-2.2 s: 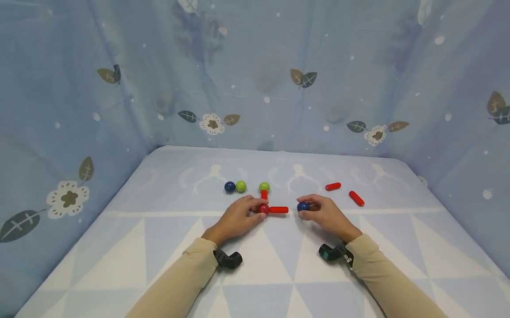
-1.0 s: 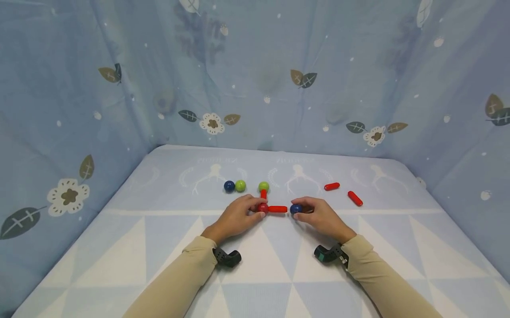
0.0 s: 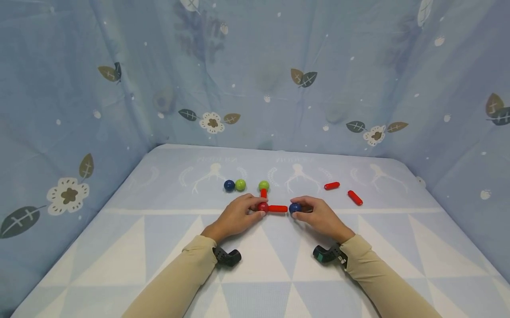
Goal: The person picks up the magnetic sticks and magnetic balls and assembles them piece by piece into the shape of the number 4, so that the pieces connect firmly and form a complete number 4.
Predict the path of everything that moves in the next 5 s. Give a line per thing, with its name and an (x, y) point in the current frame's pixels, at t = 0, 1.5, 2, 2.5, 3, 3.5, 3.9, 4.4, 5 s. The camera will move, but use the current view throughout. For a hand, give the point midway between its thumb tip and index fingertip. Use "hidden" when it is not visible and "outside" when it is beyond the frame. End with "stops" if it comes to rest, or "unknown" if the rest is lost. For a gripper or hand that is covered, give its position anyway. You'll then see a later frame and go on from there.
right hand: (289, 210) (289, 208) (290, 208) (291, 208) (292, 209) (296, 206) (322, 192) (355, 188) (355, 197)

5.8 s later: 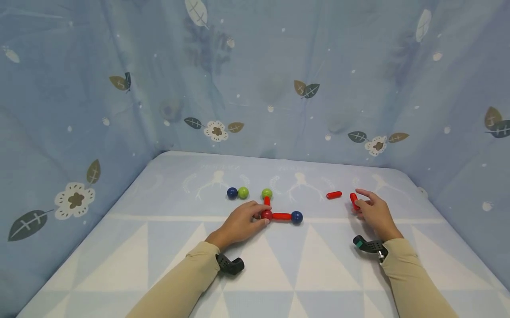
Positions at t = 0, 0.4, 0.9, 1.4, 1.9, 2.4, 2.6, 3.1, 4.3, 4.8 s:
red magnetic stick: (355, 202) (349, 202) (331, 203) (323, 202) (311, 200) (298, 200) stops
left hand: (267, 216) (268, 216) (267, 216) (268, 215) (267, 215) (268, 213) (267, 214) (268, 214) (269, 214) (248, 190)
right hand: (355, 195) (348, 196) (330, 198) (321, 197) (309, 197) (296, 196) (294, 198) (294, 198) (294, 210) (294, 210)

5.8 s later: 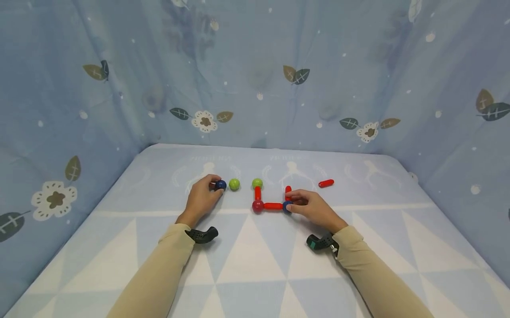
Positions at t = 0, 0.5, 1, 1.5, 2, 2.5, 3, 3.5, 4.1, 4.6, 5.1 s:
blue magnetic ball: (221, 185) (223, 184) (238, 178) (250, 177) (263, 174) (272, 172) (277, 176) (280, 179) (283, 181) stops
left hand: (219, 185) (223, 182) (239, 175) (250, 173) (262, 173) (272, 171) (276, 175) (280, 177) stops

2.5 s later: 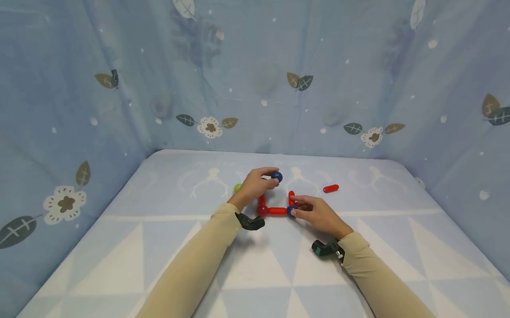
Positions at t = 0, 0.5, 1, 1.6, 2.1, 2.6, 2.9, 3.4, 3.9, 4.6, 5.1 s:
blue magnetic ball: (277, 177) (281, 181) (284, 183) stops
left hand: (276, 175) (281, 179) (284, 182) (286, 183) (286, 185) (285, 186) (284, 186) (282, 183) (272, 184) (255, 197) (260, 206)

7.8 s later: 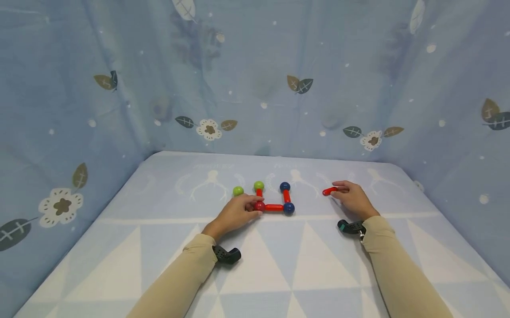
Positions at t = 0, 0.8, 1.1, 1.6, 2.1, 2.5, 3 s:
red magnetic stick: (330, 191) (331, 193) (331, 193) (328, 195) (326, 192) (322, 195) (311, 206)
right hand: (331, 189) (327, 194) (327, 195) (327, 197) (325, 194) (317, 191) (307, 199)

